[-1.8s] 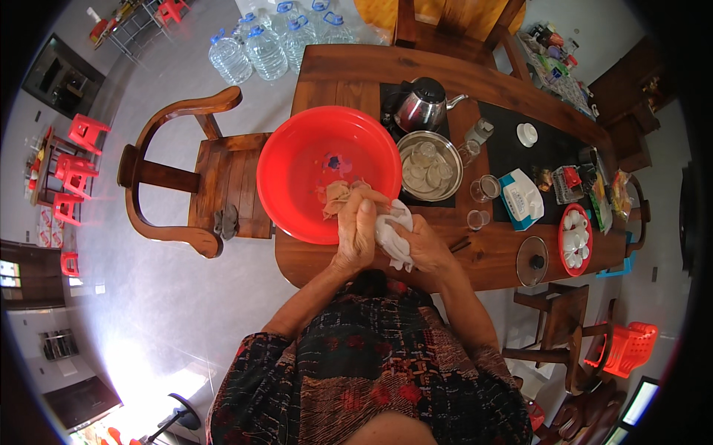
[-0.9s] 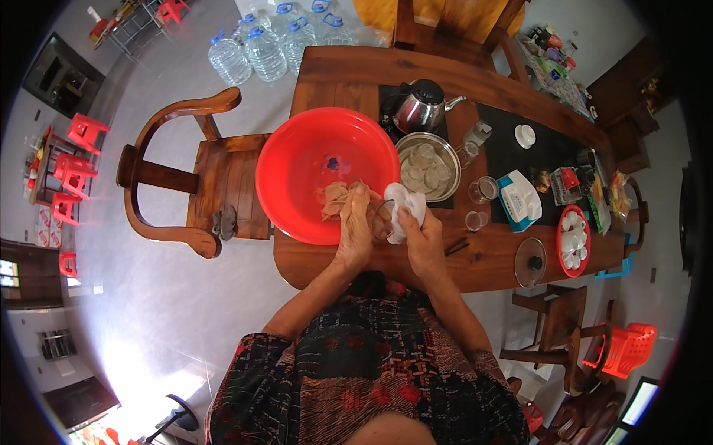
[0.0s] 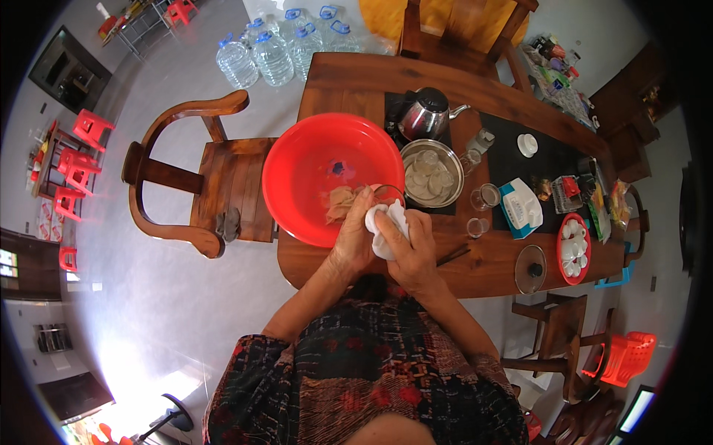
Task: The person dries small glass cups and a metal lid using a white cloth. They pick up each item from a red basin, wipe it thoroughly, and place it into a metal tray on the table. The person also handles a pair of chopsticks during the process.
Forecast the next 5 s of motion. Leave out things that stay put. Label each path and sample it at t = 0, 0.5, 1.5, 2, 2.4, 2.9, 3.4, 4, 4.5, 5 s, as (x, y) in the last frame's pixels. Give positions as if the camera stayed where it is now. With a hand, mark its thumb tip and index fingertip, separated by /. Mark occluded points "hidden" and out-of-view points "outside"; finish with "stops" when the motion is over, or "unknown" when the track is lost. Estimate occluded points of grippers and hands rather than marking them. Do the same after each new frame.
white cloth: (388, 228) (406, 217) (389, 234) (440, 262) (473, 269) (485, 272) (498, 271) (490, 231) (475, 226) (458, 227)
small glass cup: (385, 201) (384, 201) (384, 209) (397, 200) (417, 168) (411, 166) (423, 170) (423, 170) hidden hidden
small glass cup: (477, 227) (477, 227) (477, 227) (477, 227) (477, 227) (477, 227) (477, 227) (472, 227) (445, 227) (427, 226)
left hand: (361, 188)/(387, 188) (367, 191)/(380, 188) (362, 194)/(379, 197) (398, 194)/(396, 183) (418, 185)/(427, 165) (407, 185)/(416, 169) (472, 235)/(476, 215) (482, 235)/(483, 219) (442, 227)/(441, 209) (436, 236)/(429, 216)
right hand: (386, 235)/(382, 213) (409, 214)/(404, 201) (388, 229)/(383, 221) (439, 263)/(435, 248) (474, 268)/(472, 255) (485, 271)/(484, 261) (498, 270)/(498, 258) (492, 238)/(496, 218) (475, 229)/(478, 212) (449, 237)/(456, 218)

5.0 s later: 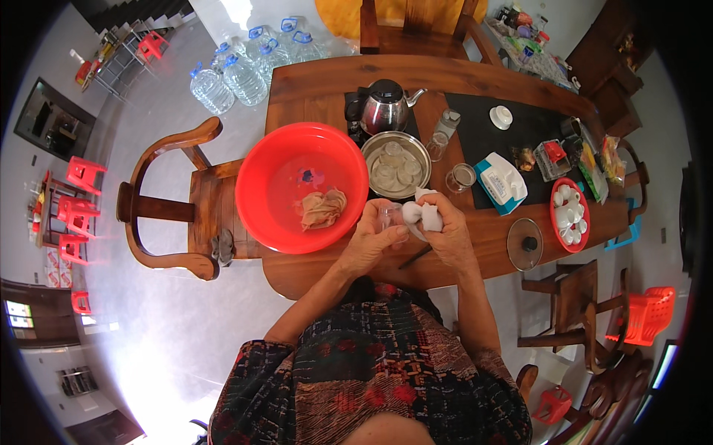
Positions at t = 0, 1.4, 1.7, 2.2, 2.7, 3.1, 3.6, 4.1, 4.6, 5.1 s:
white cloth: (424, 214) (406, 216) (415, 196) (397, 207) (395, 212) (385, 221) (389, 232) (382, 251) (381, 225) (400, 243)
small glass cup: (392, 218) (376, 225) (372, 212) (367, 204) (363, 210) (363, 209) (365, 209) (365, 217) (370, 213) (376, 215)
left hand: (402, 226)/(395, 208) (398, 242)/(386, 210) (370, 211)/(375, 195) (345, 189)/(363, 181) (352, 198)/(361, 189) (356, 202)/(359, 188) (352, 202)/(356, 187) (340, 193)/(361, 194) (355, 200)/(376, 199) (361, 198)/(370, 194)
right hand: (417, 226)/(420, 206) (409, 229)/(395, 208) (412, 207)/(403, 186) (397, 215)/(395, 191) (388, 223)/(386, 198) (382, 229)/(376, 208) (382, 235)/(380, 220) (382, 257)/(375, 237) (379, 240)/(370, 216) (400, 251)/(396, 232)

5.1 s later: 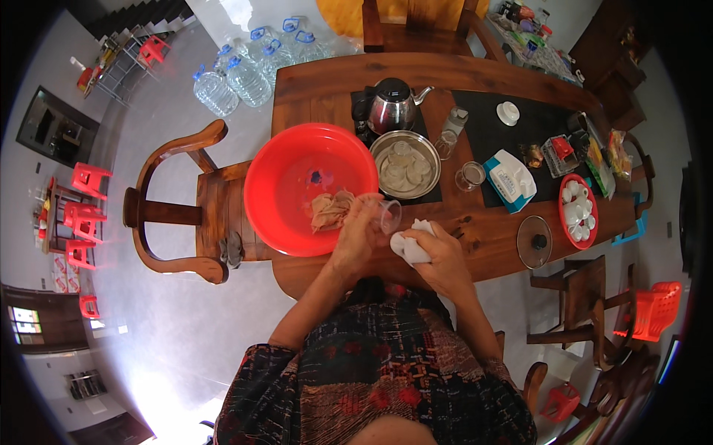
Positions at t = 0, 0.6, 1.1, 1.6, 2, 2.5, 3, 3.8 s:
white cloth: (411, 244) (451, 252) (454, 239) stops
small glass cup: (387, 216) (387, 142) (394, 148) (383, 154) (378, 153) (392, 150) stops
left hand: (370, 199)/(380, 195) (385, 142)/(379, 128) (393, 153)/(388, 136) (383, 160)/(370, 151) (378, 159)/(371, 145) (379, 156)/(379, 141) (384, 163)/(384, 141) (389, 166)/(378, 137)
right hand: (411, 252)/(407, 233) (448, 258)/(450, 242) (452, 248)/(452, 231) (449, 245)/(450, 229) (451, 249)/(450, 230) stops

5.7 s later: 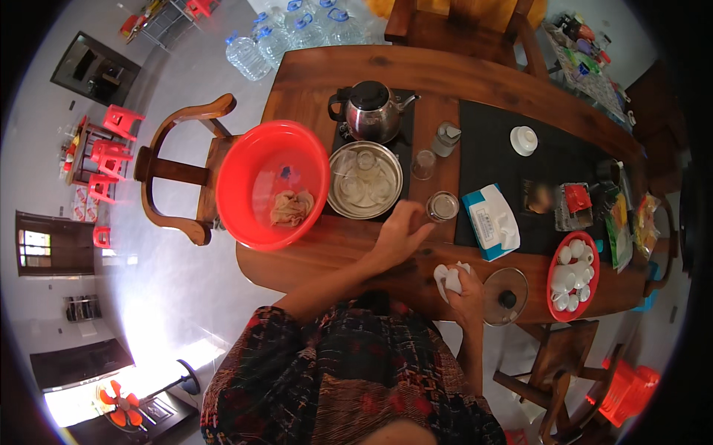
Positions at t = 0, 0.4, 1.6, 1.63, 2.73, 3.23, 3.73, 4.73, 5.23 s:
white cloth: (449, 279) (438, 275) (434, 297) (433, 299) (394, 247) (410, 238) (374, 285) (407, 288) (413, 286)
dark chopstick-like tongs: hidden (385, 274) (385, 274) (385, 274) (386, 221) (376, 248) (354, 234) (371, 161) (379, 159)
red plastic basin: (273, 185) (273, 184) (263, 168) stops
left hand: (429, 227)/(421, 208) (286, 227)/(305, 225) (341, 267)/(339, 258) (351, 272)/(348, 260) (385, 237)/(395, 222) (373, 226)/(385, 216) (349, 211)/(363, 203) (377, 169)/(370, 138) (378, 169)/(374, 147)
right hand: (447, 280)/(449, 268) (436, 280)/(437, 266) (431, 294)/(440, 286) (431, 297)/(440, 289) (391, 257)/(398, 232) (402, 252)/(410, 231) (377, 294)/(378, 277) (404, 297)/(409, 284) (411, 294)/(416, 281)

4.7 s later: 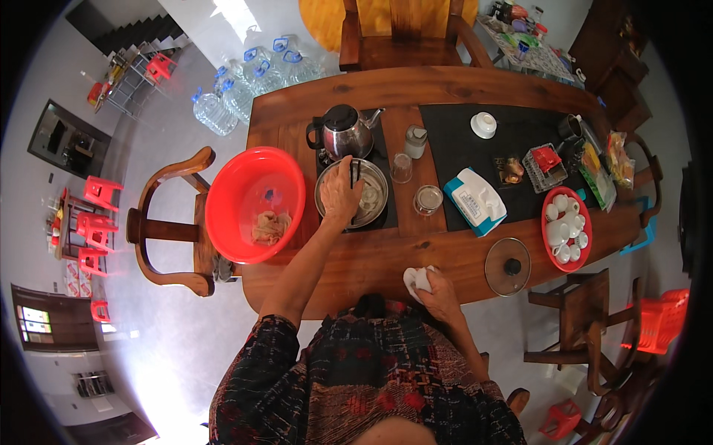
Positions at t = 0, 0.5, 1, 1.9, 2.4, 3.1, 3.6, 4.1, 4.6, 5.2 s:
white cloth: (417, 280) (421, 278) (425, 281) (427, 283) (423, 285) (424, 284) (425, 283) (437, 286) (475, 306) (512, 326)
dark chopstick-like tongs: (354, 176) (360, 174) (354, 172) (356, 195) (357, 166) (347, 177) (378, 203) (382, 212) (372, 206) (372, 206)
left hand: (361, 183)/(348, 156) (361, 184)/(353, 164) (359, 177)/(349, 168) (356, 164)/(344, 160) (346, 143)/(333, 138) (349, 154)/(345, 134) (376, 211)/(387, 193) (385, 213)/(395, 195) (438, 234)/(441, 212) (505, 278)/(511, 265)
right hand: (416, 288)/(417, 276) (422, 285)/(423, 273) (424, 288)/(425, 278) (426, 290)/(428, 276) (422, 293)/(425, 277) (423, 291)/(424, 276) (424, 288)/(426, 276) (436, 292)/(439, 280) (474, 309)/(478, 300) (509, 329)/(512, 320)

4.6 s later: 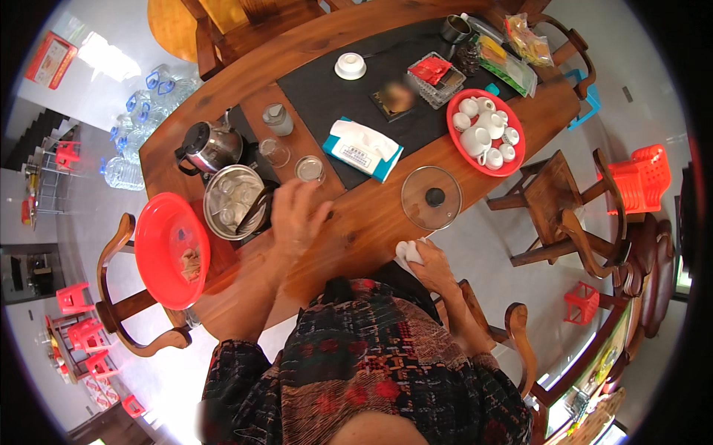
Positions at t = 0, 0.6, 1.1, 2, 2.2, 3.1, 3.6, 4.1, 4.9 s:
white cloth: (409, 254) (464, 256) (427, 229) (365, 248) (363, 246) (360, 244) (356, 246) (358, 239) (358, 234)
glass pot lid with black knob: (432, 197) (428, 197) (342, 191) (236, 200) stops
left hand: (327, 204)/(316, 182) (438, 208)/(438, 193) (351, 199)/(335, 181) (239, 197)/(224, 187) (242, 198)/(226, 189) (246, 206)/(202, 190) (246, 209)/(204, 186) (224, 218)/(205, 216) (257, 230)/(261, 218)
right hand: (409, 257)/(410, 247) (461, 260)/(461, 249) (426, 235)/(425, 224) (367, 251)/(364, 240) (365, 250)/(363, 239) (361, 249)/(359, 238) (357, 250)/(356, 240) (360, 243)/(358, 229) (354, 236)/(358, 229)

